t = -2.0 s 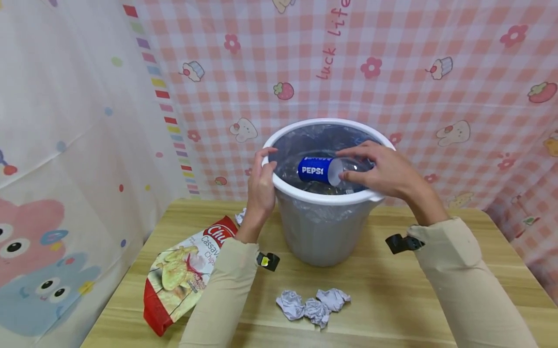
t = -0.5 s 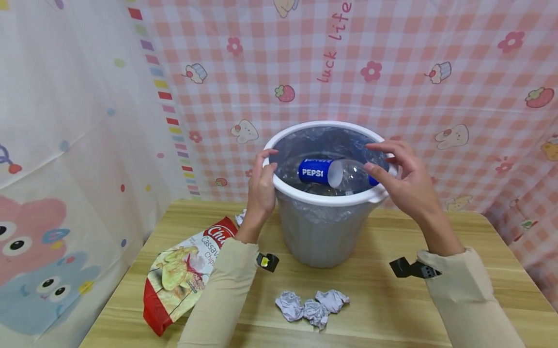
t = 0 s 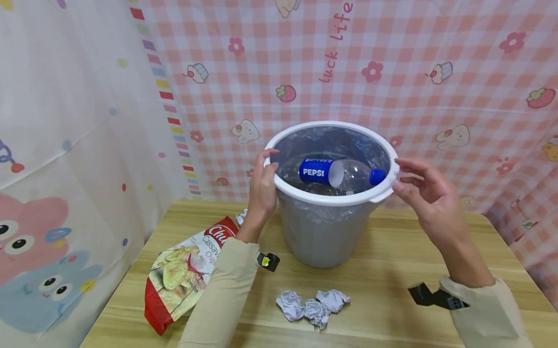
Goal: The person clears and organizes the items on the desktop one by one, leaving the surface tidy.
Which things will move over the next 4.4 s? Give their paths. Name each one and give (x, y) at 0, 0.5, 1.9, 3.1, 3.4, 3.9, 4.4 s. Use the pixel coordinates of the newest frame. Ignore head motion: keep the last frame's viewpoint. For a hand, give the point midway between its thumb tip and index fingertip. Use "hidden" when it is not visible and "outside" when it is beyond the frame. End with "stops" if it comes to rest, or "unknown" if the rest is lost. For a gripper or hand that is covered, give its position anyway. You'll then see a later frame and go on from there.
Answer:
right hand: (388, 175) (401, 204) (337, 267) (331, 288) stops

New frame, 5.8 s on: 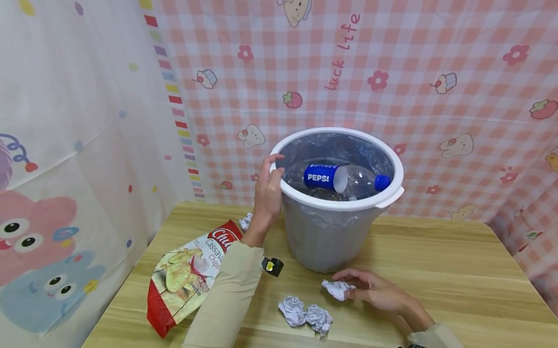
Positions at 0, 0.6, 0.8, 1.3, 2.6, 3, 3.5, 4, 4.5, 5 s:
crumpled white paper ball: (337, 289) (341, 280) (342, 277) (345, 273) (361, 256) (368, 246) (377, 214) (365, 178) (351, 162) (344, 161)
right hand: (336, 280) (338, 273) (339, 271) (342, 267) (358, 251) (366, 241) (376, 212) (363, 181) (347, 163) (341, 162)

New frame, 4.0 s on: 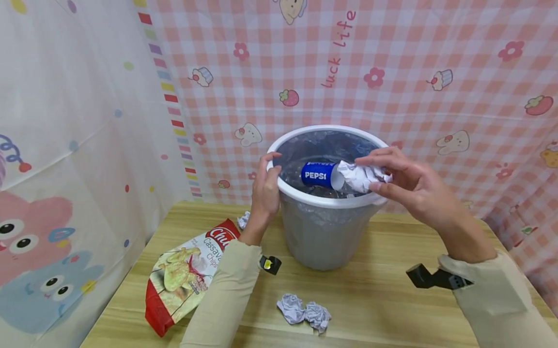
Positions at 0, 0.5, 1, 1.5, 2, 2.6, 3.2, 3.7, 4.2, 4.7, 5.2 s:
crumpled white paper ball: (362, 176) (348, 160) (341, 159) (339, 164) (337, 169) (338, 169) hidden hidden hidden hidden hidden
right hand: (360, 178) (344, 160) (338, 159) (336, 164) (334, 167) (335, 168) (336, 166) (347, 164) (354, 181) (351, 209) (335, 260)

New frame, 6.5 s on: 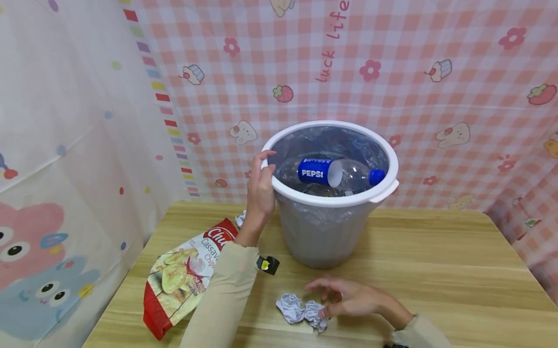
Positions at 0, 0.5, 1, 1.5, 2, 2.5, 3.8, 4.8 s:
crumpled white paper ball: (316, 315) (316, 315) (317, 317) (318, 314) (317, 308) (318, 308) (322, 279) (338, 225)
right hand: (311, 297) (308, 302) (309, 310) (309, 307) (310, 300) (311, 299) (319, 270) (339, 217)

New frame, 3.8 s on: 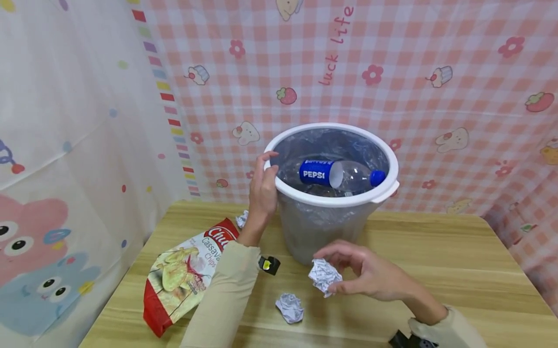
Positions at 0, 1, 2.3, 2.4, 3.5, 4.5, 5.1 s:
crumpled white paper ball: (325, 276) (345, 221) (335, 166) (333, 166) hidden hidden hidden
right hand: (320, 269) (341, 217) (330, 161) (329, 162) (327, 166) (338, 162) (327, 214)

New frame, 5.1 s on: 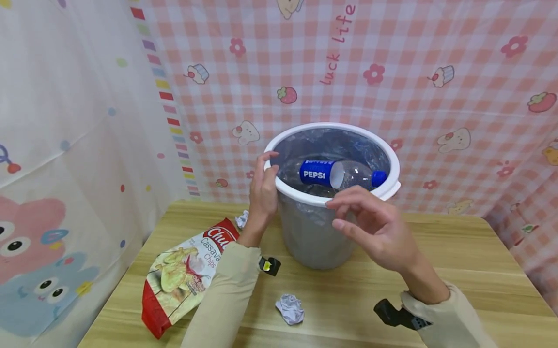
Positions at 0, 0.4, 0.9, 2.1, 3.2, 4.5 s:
right hand: (328, 215) (311, 252) (300, 279) (295, 291) (286, 301) (292, 295)

